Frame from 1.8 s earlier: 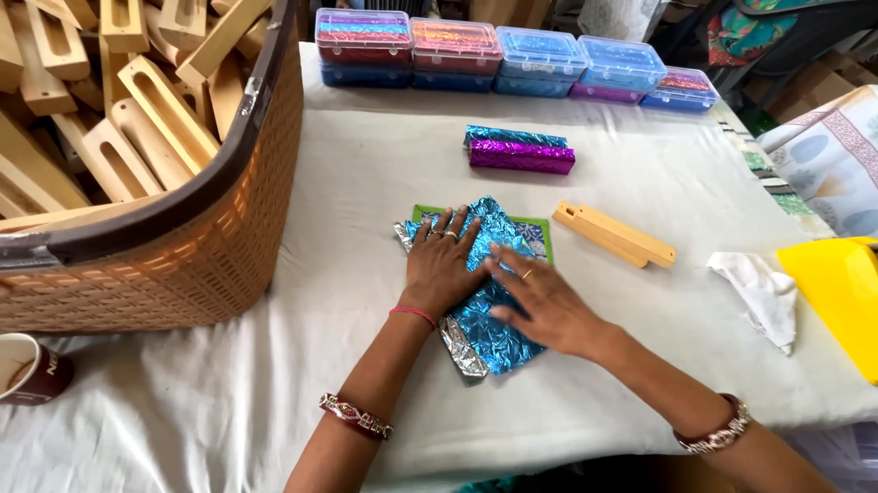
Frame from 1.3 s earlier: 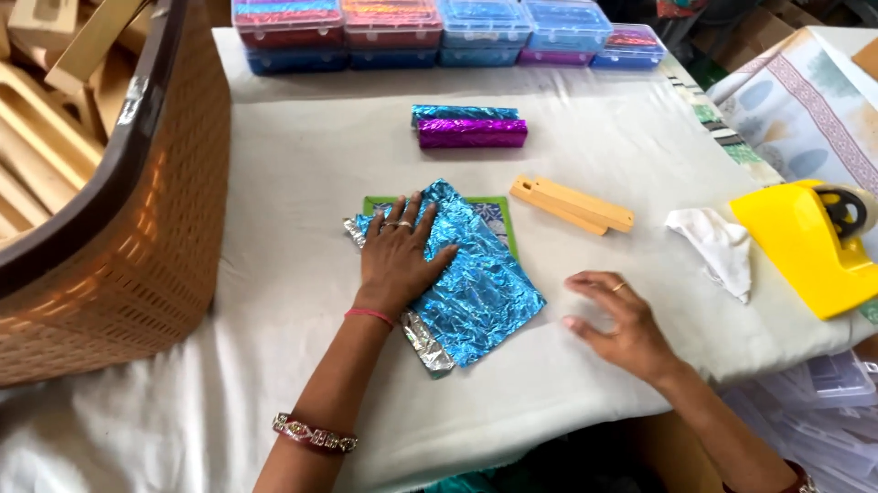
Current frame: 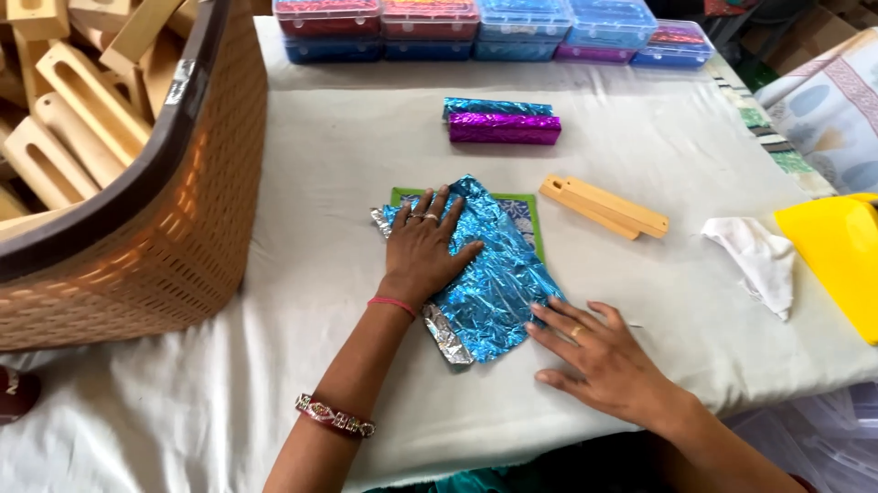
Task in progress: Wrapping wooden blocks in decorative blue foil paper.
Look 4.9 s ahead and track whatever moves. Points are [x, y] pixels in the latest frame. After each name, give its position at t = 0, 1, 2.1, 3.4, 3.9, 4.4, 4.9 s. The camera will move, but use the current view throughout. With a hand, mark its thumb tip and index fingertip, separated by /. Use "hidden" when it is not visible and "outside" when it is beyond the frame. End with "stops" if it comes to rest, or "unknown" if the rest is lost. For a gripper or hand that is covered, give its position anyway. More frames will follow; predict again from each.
left hand: [480, 243]/[457, 197] [466, 241]/[441, 190] [473, 232]/[472, 208] [496, 261]/[475, 208] stops
right hand: [543, 377]/[534, 329] [460, 233]/[456, 198] [475, 260]/[482, 239] [524, 264]/[522, 220] [450, 220]/[450, 181] [494, 286]/[493, 236] [611, 222]/[615, 187]

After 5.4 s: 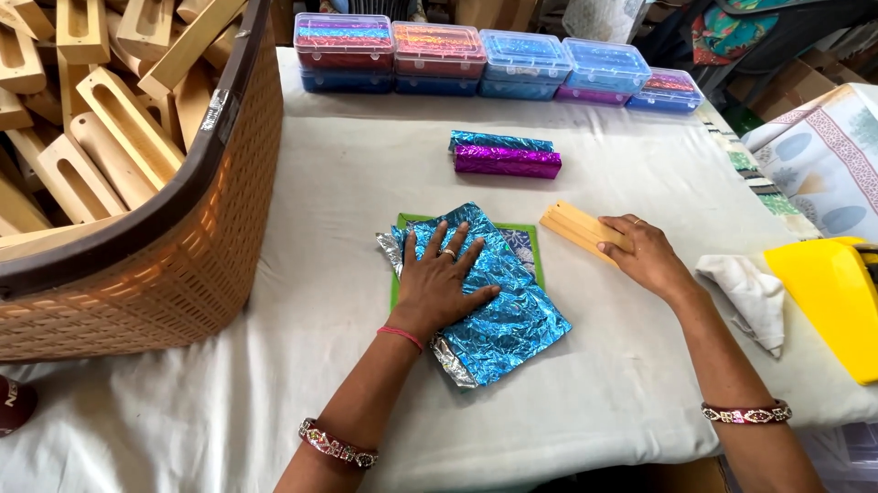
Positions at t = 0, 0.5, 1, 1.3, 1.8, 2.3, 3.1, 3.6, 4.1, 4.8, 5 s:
pair of wooden blocks: [590, 233] [587, 230] [592, 236] [588, 231] [504, 210] [464, 206] [441, 239] [444, 245] stops
left hand: [500, 292]/[480, 239] [500, 292]/[480, 239] [501, 291]/[481, 239] [500, 291]/[481, 237] [501, 291]/[481, 238] [495, 292]/[464, 231] [381, 254]/[376, 242] [390, 241]/[382, 241] [385, 247]/[383, 243] [418, 245]/[382, 225] [418, 249]/[383, 227]
right hand: [598, 246]/[602, 221] [593, 252]/[598, 220] [623, 222]/[624, 205] [589, 254]/[598, 215] [515, 241]/[512, 192] [471, 230]/[465, 192] [454, 258]/[442, 222] [459, 262]/[444, 228] [463, 257]/[447, 226] [463, 260]/[443, 227] [487, 215]/[485, 186]

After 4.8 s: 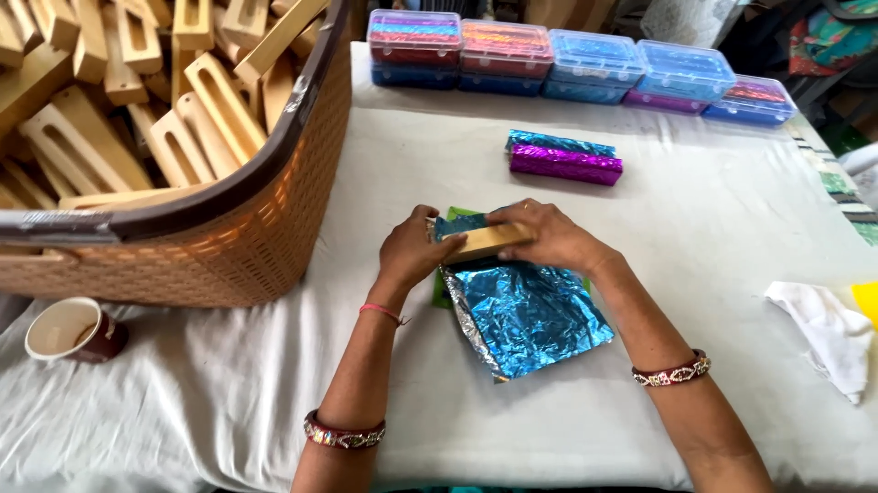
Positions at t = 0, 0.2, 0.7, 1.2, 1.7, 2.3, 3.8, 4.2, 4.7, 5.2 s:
blue foil sheet: [519, 297] [513, 301] [514, 302] [519, 298] [519, 299] [510, 287] [505, 283] [507, 285] [503, 279] [499, 275]
left hand: [465, 238]/[431, 216] [464, 242]/[432, 218] [464, 243]/[434, 219] [464, 245]/[438, 218] [466, 252]/[438, 214] [464, 254]/[457, 230] [455, 255]/[455, 243] [454, 258]/[454, 251] [470, 260]/[443, 267] [450, 267]/[444, 240]
right hand: [507, 257]/[490, 222] [536, 213]/[537, 184] [542, 258]/[533, 217] [535, 249]/[533, 211] [532, 235]/[521, 203] [533, 244]/[529, 222] [532, 252]/[538, 243] [528, 250]/[530, 223] [526, 262]/[530, 229] [525, 261]/[531, 227]

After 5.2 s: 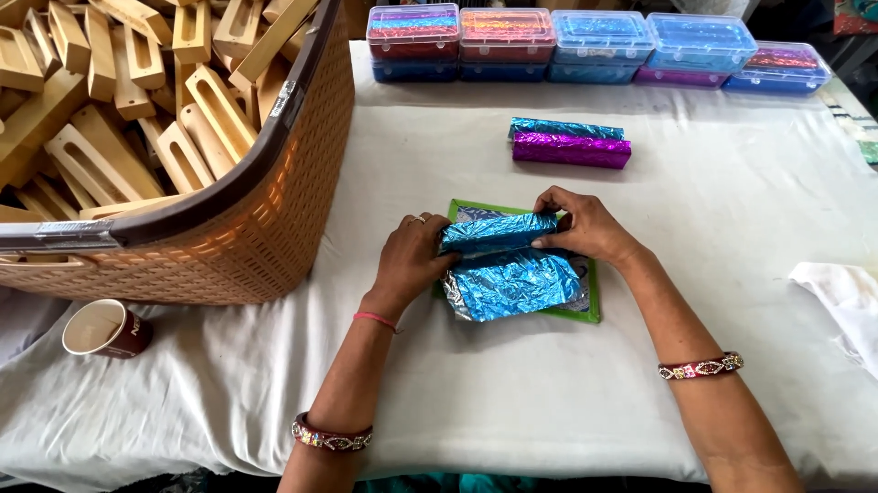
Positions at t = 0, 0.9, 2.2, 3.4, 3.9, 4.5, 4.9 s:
left hand: [456, 257]/[449, 231] [471, 255]/[457, 228] [480, 263]/[455, 219] [482, 260]/[462, 211] [468, 253]/[457, 225] [466, 263]/[454, 228] [464, 269]/[454, 232]
right hand: [533, 249]/[538, 214] [537, 251]/[534, 212] [537, 247]/[537, 215] [538, 245]/[541, 219] [528, 247]/[539, 220] [532, 260]/[542, 231] [527, 264]/[535, 226]

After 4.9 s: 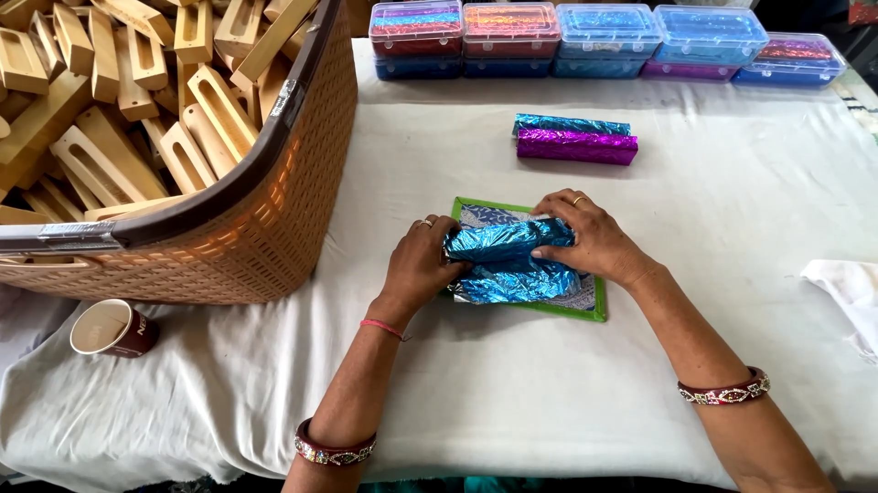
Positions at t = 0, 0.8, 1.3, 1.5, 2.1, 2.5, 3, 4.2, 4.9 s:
left hand: [468, 267]/[458, 230] [472, 261]/[463, 231] [472, 261]/[463, 231] [471, 260]/[463, 230] [467, 261]/[462, 232] [442, 266]/[443, 228] [474, 253]/[460, 228] [504, 275]/[489, 222] [476, 269]/[466, 225]
right hand: [532, 262]/[540, 223] [565, 218]/[565, 188] [580, 281]/[561, 202] [562, 265]/[560, 247] [547, 234]/[545, 203] [546, 254]/[548, 231] [544, 260]/[544, 229] [534, 264]/[539, 210] [551, 279]/[557, 221]

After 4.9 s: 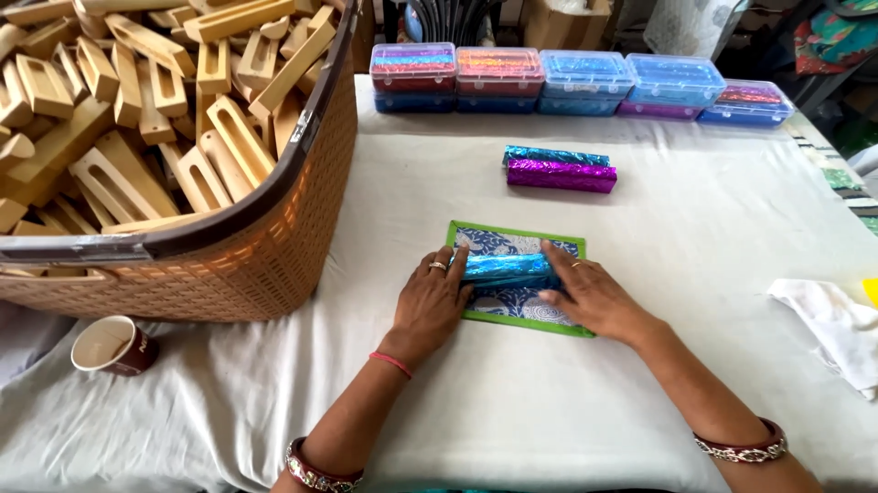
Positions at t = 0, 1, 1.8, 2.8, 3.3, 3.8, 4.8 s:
blue foil sheet: [508, 268] [544, 239] [560, 200] stops
left hand: [472, 286]/[461, 245] [471, 283]/[453, 232] [477, 300]/[467, 263] unknown
right hand: [542, 295]/[547, 241] [574, 261]/[569, 226] [591, 218]/[594, 191] [590, 216]/[599, 183] [585, 214]/[592, 183] [587, 214]/[595, 182] [609, 196]/[610, 198]

